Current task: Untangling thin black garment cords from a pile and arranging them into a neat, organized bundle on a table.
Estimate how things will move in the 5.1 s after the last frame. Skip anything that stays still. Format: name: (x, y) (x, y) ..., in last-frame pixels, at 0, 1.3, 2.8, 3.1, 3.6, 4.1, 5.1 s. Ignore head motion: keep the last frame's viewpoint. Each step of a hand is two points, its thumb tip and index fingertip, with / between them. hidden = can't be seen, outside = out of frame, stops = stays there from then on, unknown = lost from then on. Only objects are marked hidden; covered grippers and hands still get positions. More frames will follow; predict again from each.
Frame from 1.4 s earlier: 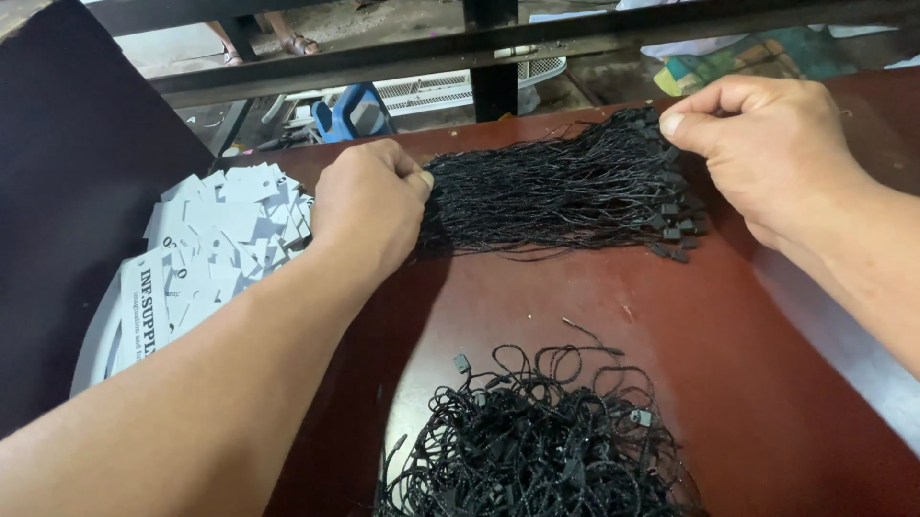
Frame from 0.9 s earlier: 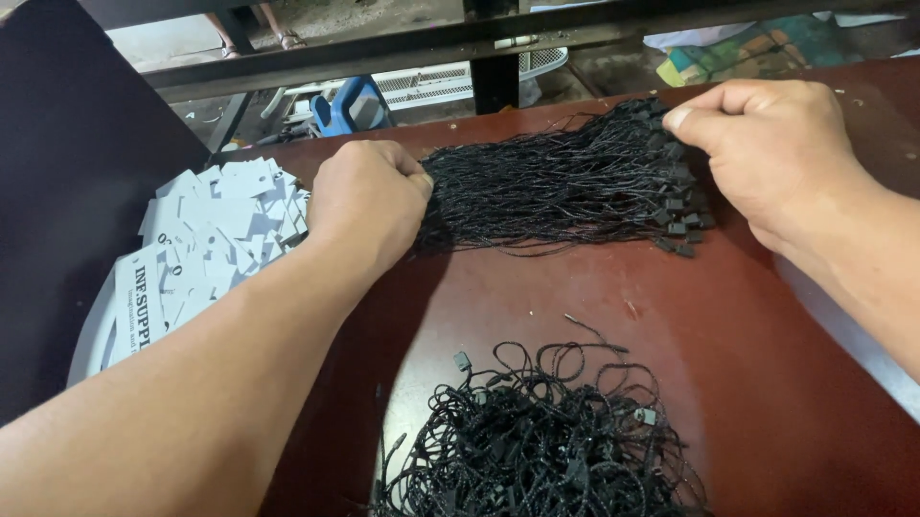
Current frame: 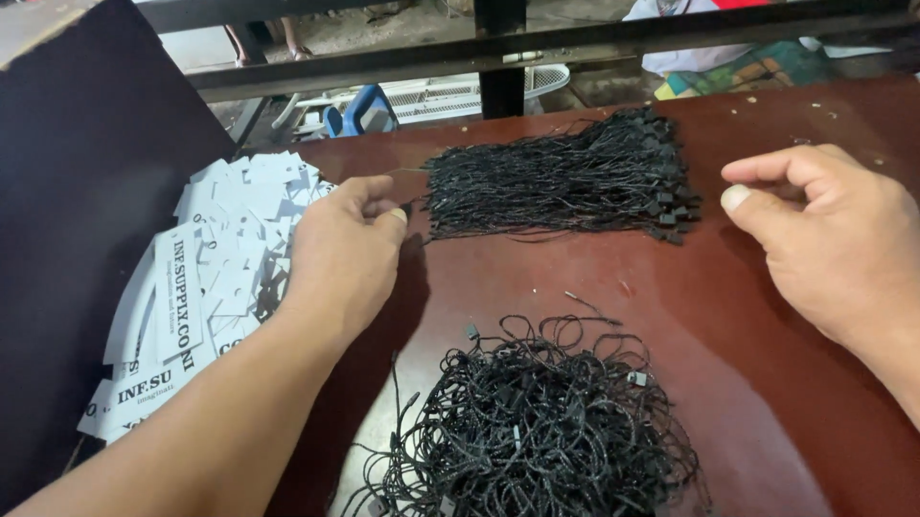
tangled pile of black cords: (535, 424) (585, 428) (594, 442) (597, 444) (588, 445) (547, 439) (547, 439)
thin black garment cord: hidden hidden (620, 326) (623, 323) (651, 289) (627, 321) (563, 248)
left hand: (385, 216)/(390, 185) (551, 379)/(545, 362) (628, 358)/(614, 339) (620, 351)/(597, 371) (613, 357)/(587, 382) (669, 376)/(655, 304) (415, 269)/(429, 290)
right hand: (739, 192)/(728, 178) (606, 368)/(593, 377) (632, 317)/(610, 297) (642, 302)/(656, 293) (683, 255)/(691, 246) (663, 286)/(664, 274) (710, 223)/(716, 231)

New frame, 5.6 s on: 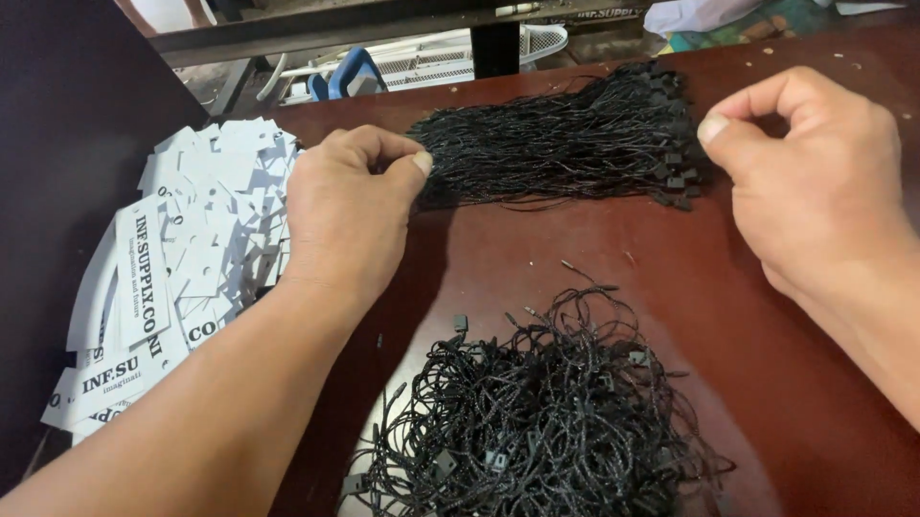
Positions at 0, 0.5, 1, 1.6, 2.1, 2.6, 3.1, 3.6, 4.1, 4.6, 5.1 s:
thin black garment cord: (565, 148) (558, 135) (558, 118) hidden hidden hidden hidden hidden hidden hidden hidden
thin black garment cord: hidden hidden hidden hidden hidden hidden hidden hidden (613, 306) (602, 333) (610, 325)
left hand: (420, 162)/(426, 169) (420, 153)/(425, 168) (428, 139)/(433, 150) (554, 291)/(512, 308) (495, 302)/(482, 328) (499, 324)/(482, 329) (493, 353)/(483, 342) (473, 375)/(497, 353) (600, 307)/(596, 316) (596, 314)/(591, 282) (600, 317)/(599, 314)
right hand: (720, 132)/(715, 132) (704, 110)/(698, 110) (686, 95)/(680, 93) (666, 227)/(652, 213) (622, 318)/(606, 297) (644, 269)/(628, 261) (645, 268)/(631, 264) (646, 272)/(628, 264) (639, 277)/(619, 248) (595, 350)/(576, 305) (603, 335)/(614, 331)

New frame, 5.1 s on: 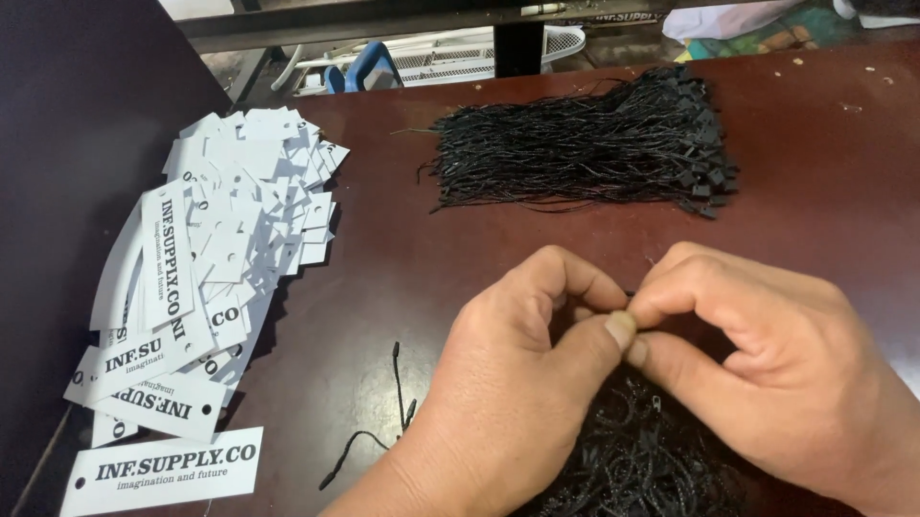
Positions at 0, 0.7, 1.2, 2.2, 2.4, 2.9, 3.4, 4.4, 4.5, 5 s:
thin black garment cord: (630, 330) (656, 334) (640, 306) (661, 343) (682, 282) (733, 272) (776, 293) (605, 134) (602, 113) (575, 115)
left hand: (621, 322)/(619, 319) (653, 341)/(637, 363) (633, 322)/(644, 338) (700, 374)/(689, 294) (643, 321)/(640, 354) (702, 298)/(675, 383) (602, 250)/(599, 316) (445, 140)/(445, 169) (450, 127)/(444, 156) (443, 135)/(444, 145)
right hand: (622, 340)/(634, 337) (676, 292)/(663, 277) (658, 297)/(637, 284) (679, 339)/(669, 321) (741, 261)/(736, 240) (751, 216)/(750, 212) (782, 194)/(781, 185) (765, 111)/(790, 105) (755, 87)/(779, 88) (698, 90)/(708, 90)

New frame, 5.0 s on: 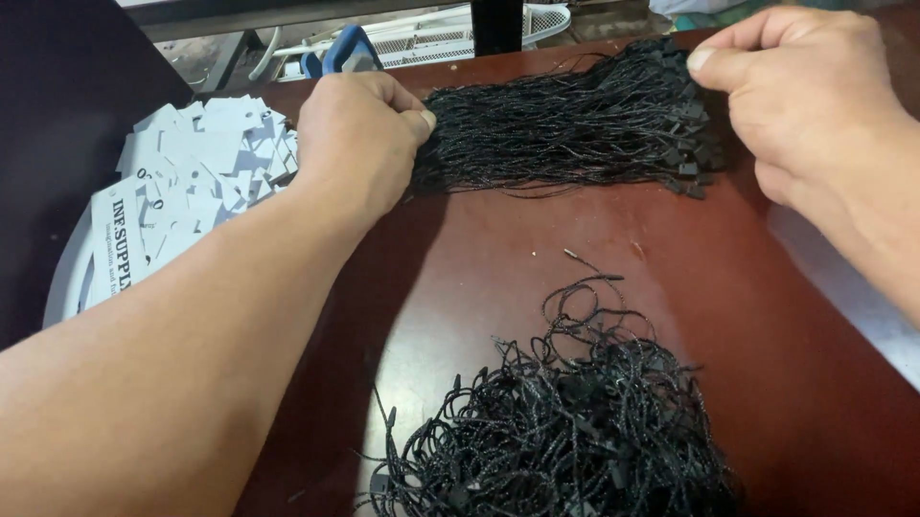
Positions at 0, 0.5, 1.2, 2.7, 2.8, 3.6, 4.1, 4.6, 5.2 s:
tangled pile of black cords: (561, 437) (561, 437) (586, 431) (602, 428) (590, 420) (613, 411) (595, 410) (600, 389) (603, 405)
left hand: (421, 118)/(424, 129) (367, 132)/(393, 112) (569, 326)/(556, 334) (509, 314)/(510, 303) (528, 401)/(496, 363) (564, 441)/(545, 384) (501, 385)/(541, 341) (561, 428)/(569, 346) (511, 365)/(530, 337)
right hand: (690, 61)/(701, 61) (762, 60)/(762, 42) (715, 181)/(699, 167) (581, 343)/(571, 342) (590, 323)/(567, 320) (600, 289)/(578, 273) (658, 263)/(628, 252) (693, 376)/(661, 341) (724, 308)/(701, 270)

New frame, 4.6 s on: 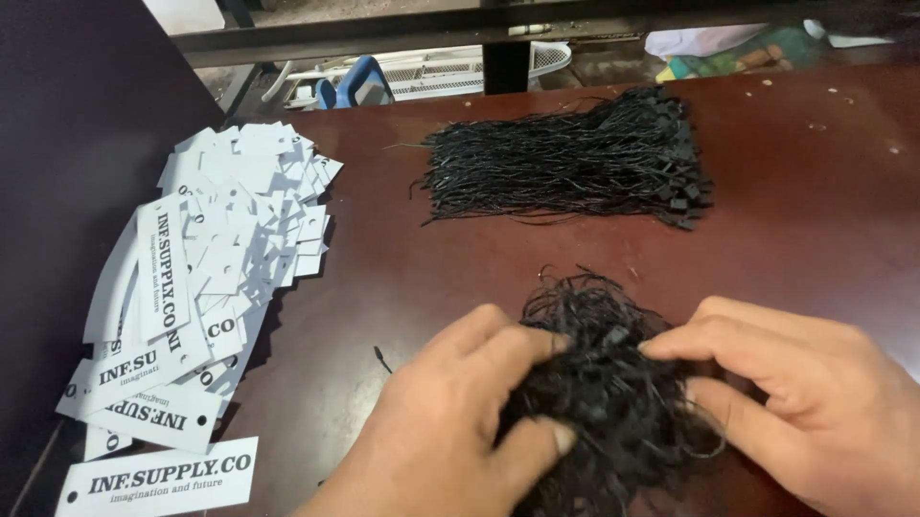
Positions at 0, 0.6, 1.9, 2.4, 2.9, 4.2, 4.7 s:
tangled pile of black cords: (592, 395) (594, 402) (606, 401) (605, 409) (609, 407) (595, 416) (595, 416)
thin black garment cord: hidden hidden (614, 318) (646, 332) (654, 303) (609, 267) (613, 294)
left hand: (557, 430)/(566, 358) (517, 365)/(532, 344) (572, 345)/(566, 342) (621, 354)/(640, 259) (595, 349)/(584, 375) (508, 257)/(522, 299) (522, 331)/(544, 352)
right hand: (677, 389)/(649, 357) (705, 328)/(684, 293) (638, 315)/(629, 318) (652, 329)/(625, 315) (681, 280)/(666, 274) (689, 282)/(672, 276) (683, 283)/(665, 255)

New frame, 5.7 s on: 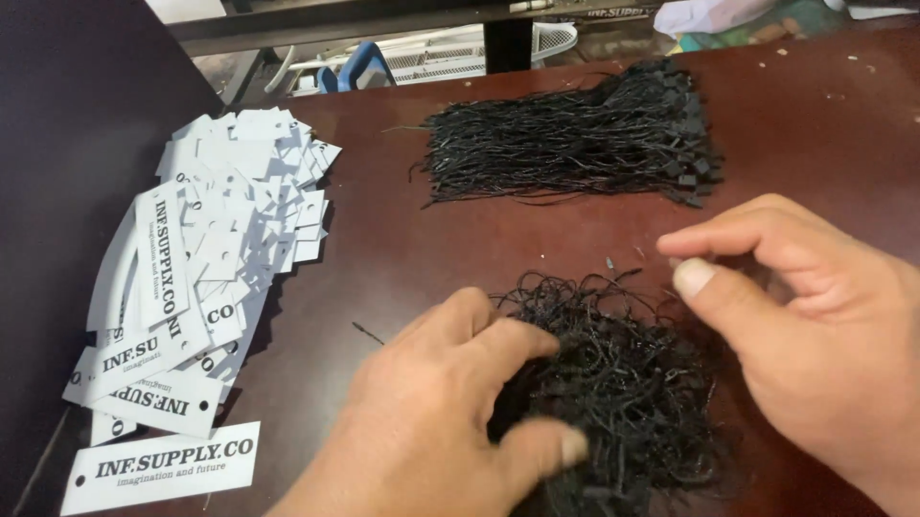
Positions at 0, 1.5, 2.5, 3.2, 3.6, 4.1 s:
tangled pile of black cords: (601, 399) (602, 392) (622, 398) (614, 390) (611, 401) (603, 394)
thin black garment cord: hidden (621, 311) (623, 318) (652, 309) (689, 272) hidden
left hand: (570, 410)/(547, 341) (546, 371)/(551, 347) (607, 332)/(605, 314) (599, 347)/(621, 335) (679, 359)/(680, 336) (528, 362)/(558, 320)
right hand: (684, 266)/(664, 251) (642, 313)/(637, 295) (628, 324)/(635, 306) (699, 279)/(728, 262) (773, 171)/(772, 168) unknown

